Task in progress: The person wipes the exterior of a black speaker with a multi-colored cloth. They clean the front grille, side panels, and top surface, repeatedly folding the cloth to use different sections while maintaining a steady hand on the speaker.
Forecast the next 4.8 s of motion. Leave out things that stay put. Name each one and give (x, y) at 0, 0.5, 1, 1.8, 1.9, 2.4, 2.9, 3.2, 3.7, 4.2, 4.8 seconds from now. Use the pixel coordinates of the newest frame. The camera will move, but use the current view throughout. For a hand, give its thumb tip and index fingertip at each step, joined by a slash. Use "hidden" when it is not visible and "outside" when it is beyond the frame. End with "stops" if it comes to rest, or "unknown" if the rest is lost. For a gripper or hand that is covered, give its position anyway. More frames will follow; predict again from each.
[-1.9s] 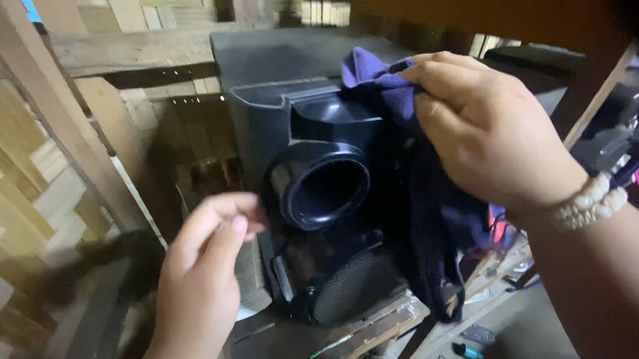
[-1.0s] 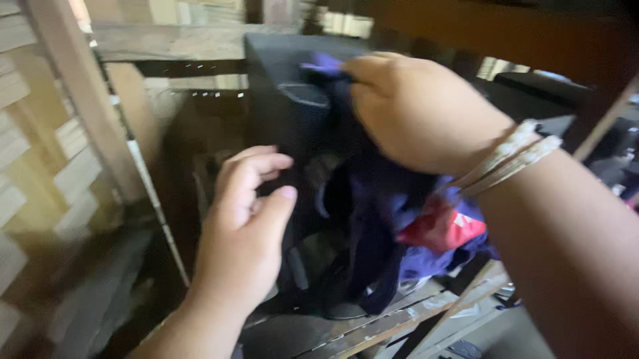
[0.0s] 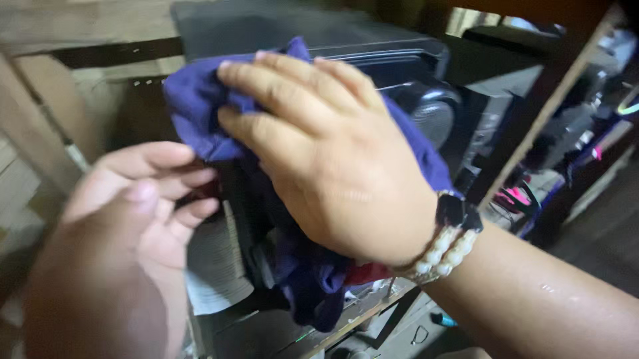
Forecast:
purple cloth with red and green print: (285, 204) (301, 233) (194, 188) (263, 202) (264, 212) (259, 235) (255, 226) (242, 198) (250, 237) (247, 248) (243, 170)
left hand: (152, 179)/(183, 149) (168, 180)/(193, 148) (209, 217)/(229, 173) (279, 224)/(217, 172) (273, 219)/(209, 164) (266, 230)/(200, 187) (269, 230)/(194, 184) (256, 193)/(182, 147) (271, 237)/(203, 192) (266, 245)/(258, 207) (265, 217)/(272, 176)
right hand: (271, 160)/(237, 121) (267, 181)/(265, 161) (244, 219)/(222, 170) (373, 33)/(359, 25) (375, 36)/(361, 29) (401, 46)/(379, 32) (398, 54)/(375, 39) (395, 54)/(372, 36) (392, 48)/(370, 33) (387, 51)/(366, 35) (384, 60)/(363, 44)

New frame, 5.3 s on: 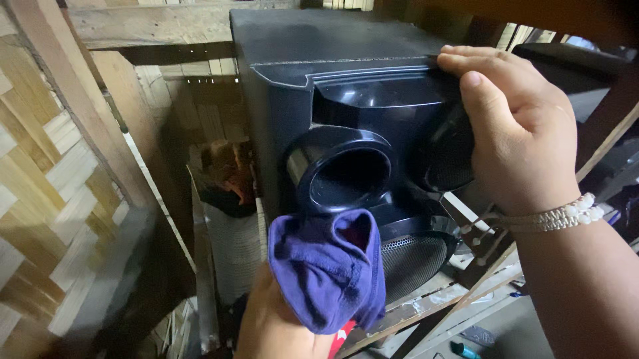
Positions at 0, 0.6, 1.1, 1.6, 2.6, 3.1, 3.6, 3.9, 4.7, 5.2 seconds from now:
purple cloth with red and green print: (327, 271) (375, 268) (378, 269) (311, 265) (305, 304) (302, 277) (283, 184) (284, 207) (287, 137) (327, 150)
left hand: (318, 281)/(317, 260) (368, 287)/(370, 267) (362, 286)/(362, 263) (329, 308)/(312, 262) (331, 321)/(293, 271) (328, 303)/(282, 245) (301, 194)/(269, 151) (316, 215)/(263, 163) (317, 183)/(311, 148) (352, 197)/(346, 155)
right hand: (469, 77)/(446, 63) (468, 78)/(446, 58) (467, 78)/(445, 62) (471, 70)/(447, 55) (463, 68)/(442, 53) (463, 73)/(443, 58) (470, 82)/(446, 62) (484, 82)/(462, 60) (479, 172)/(462, 149) (446, 197)/(451, 159)

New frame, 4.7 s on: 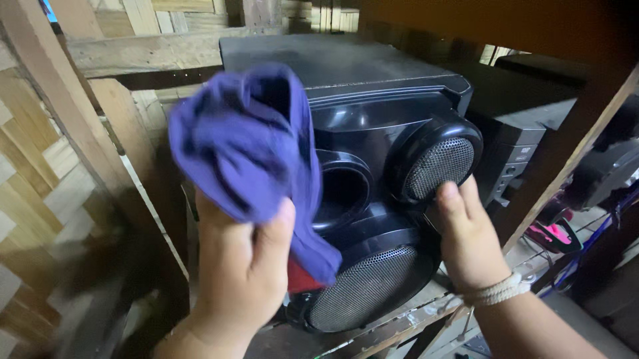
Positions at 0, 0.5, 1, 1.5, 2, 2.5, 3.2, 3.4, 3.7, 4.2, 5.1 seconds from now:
purple cloth with red and green print: (262, 165) (295, 174) (301, 181) (273, 266) (271, 267) (263, 246) (266, 262) (254, 185) (258, 199) (252, 170) (332, 273)
left hand: (289, 204)/(283, 173) (319, 214)/(312, 178) (309, 193)/(296, 168) (266, 242)/(261, 208) (246, 227)/(273, 234) (239, 204)/(269, 220) (244, 225)/(276, 241) (258, 175)/(253, 138) (258, 199)/(253, 163) (275, 192)/(272, 157) (367, 322)/(358, 264)
right hand: (448, 185)/(435, 163) (421, 208)/(427, 172) (425, 207)/(428, 173) (419, 214)/(424, 176) (419, 212)/(428, 180) (418, 215)/(427, 188) (420, 215)/(432, 185) (420, 217)/(432, 187) (420, 215)/(430, 191) (413, 208)/(425, 174) (439, 229)/(458, 185)

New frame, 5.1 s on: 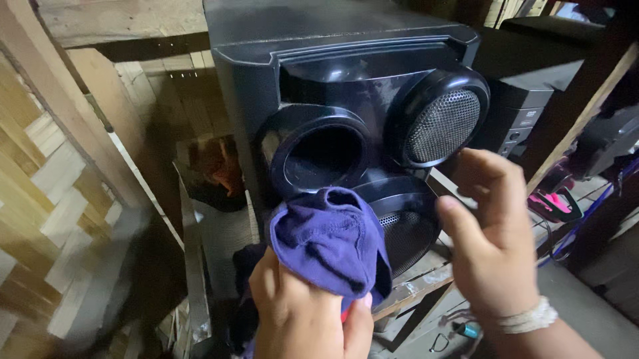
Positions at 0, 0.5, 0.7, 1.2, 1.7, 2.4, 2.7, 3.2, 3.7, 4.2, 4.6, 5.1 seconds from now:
purple cloth with red and green print: (324, 249) (408, 212) (450, 191) (345, 248) (423, 233) (429, 221) (366, 232) (346, 238) (449, 220) (457, 220) (439, 244) (361, 244)
left hand: (362, 301)/(353, 240) (415, 248)/(418, 202) (436, 244)/(437, 205) (329, 276)/(327, 225) (318, 281)/(303, 221) (327, 285)/(309, 213) (327, 288)/(311, 219) (331, 285)/(315, 222) (329, 291)/(311, 221) (328, 294)/(310, 224) (325, 291)/(308, 222) (318, 286)/(308, 226)
right hand: (442, 203)/(465, 155) (391, 301)/(413, 218) (395, 261)/(427, 192) (367, 294)/(358, 231) (387, 247)/(376, 231) (393, 259)/(391, 243) (386, 253)/(394, 208) (369, 279)/(362, 227) (423, 253)/(419, 235) (442, 245)/(445, 239) (417, 260)/(436, 233) (368, 264)/(370, 215)

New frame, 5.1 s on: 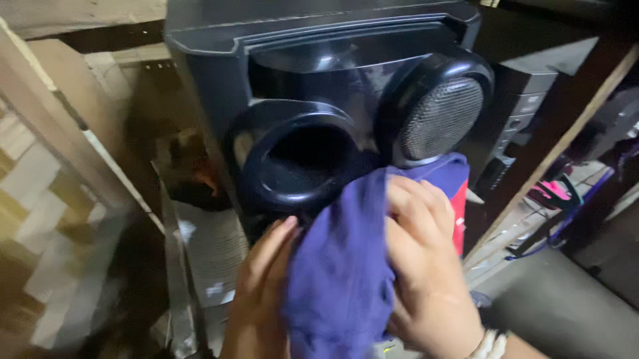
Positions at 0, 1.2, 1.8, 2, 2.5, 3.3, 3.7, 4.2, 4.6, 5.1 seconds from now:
purple cloth with red and green print: (354, 249) (287, 240) (284, 213) (275, 202) (273, 198) (275, 186) (292, 259) (297, 268) (302, 239) (299, 236)
left hand: (311, 291)/(297, 230) (319, 305)/(297, 236) (314, 308)/(296, 230) (314, 310)/(301, 228) (308, 312)/(298, 225) (303, 301)/(295, 227) (299, 289)/(289, 221) (295, 295)/(293, 229) (288, 258)/(292, 213) (289, 253)/(293, 218)
right hand: (363, 271)/(364, 218) (300, 258)/(286, 202) (310, 230)/(293, 194) (309, 230)/(292, 201) (307, 226)/(297, 205) (304, 206)/(284, 181) (287, 198)/(287, 195) (306, 201)/(304, 205) (284, 188)/(278, 191) (329, 189)/(321, 173)

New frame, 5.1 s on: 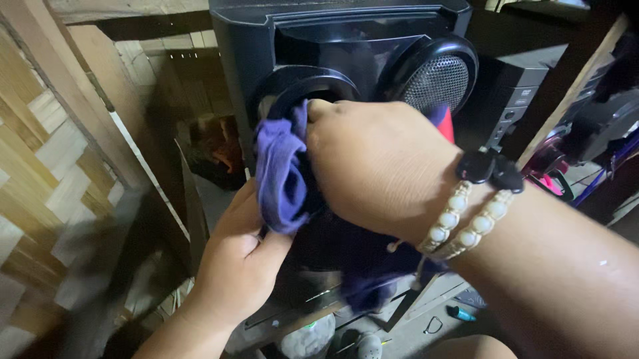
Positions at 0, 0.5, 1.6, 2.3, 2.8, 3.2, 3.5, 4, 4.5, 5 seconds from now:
purple cloth with red and green print: (305, 204) (311, 201) (383, 226) (335, 209) (295, 210) (302, 182) (299, 172) (301, 160) (295, 158) (294, 150)
left hand: (296, 219)/(300, 187) (298, 217)/(307, 179) (304, 213)/(320, 202) (334, 206)/(323, 178) (280, 194)/(299, 176) (277, 170)/(282, 158) (286, 156)/(275, 160) (318, 211)/(297, 181) (301, 206)/(293, 181) (313, 210)/(300, 189)
right hand: (334, 162)/(327, 149) (295, 135)/(282, 122) (417, 194)/(390, 173) (345, 172)/(320, 126) (327, 191)/(316, 153) (323, 175)/(326, 119) (306, 243)/(301, 144) (266, 191)/(308, 120) (258, 213)/(296, 114) (260, 219)/(298, 108)

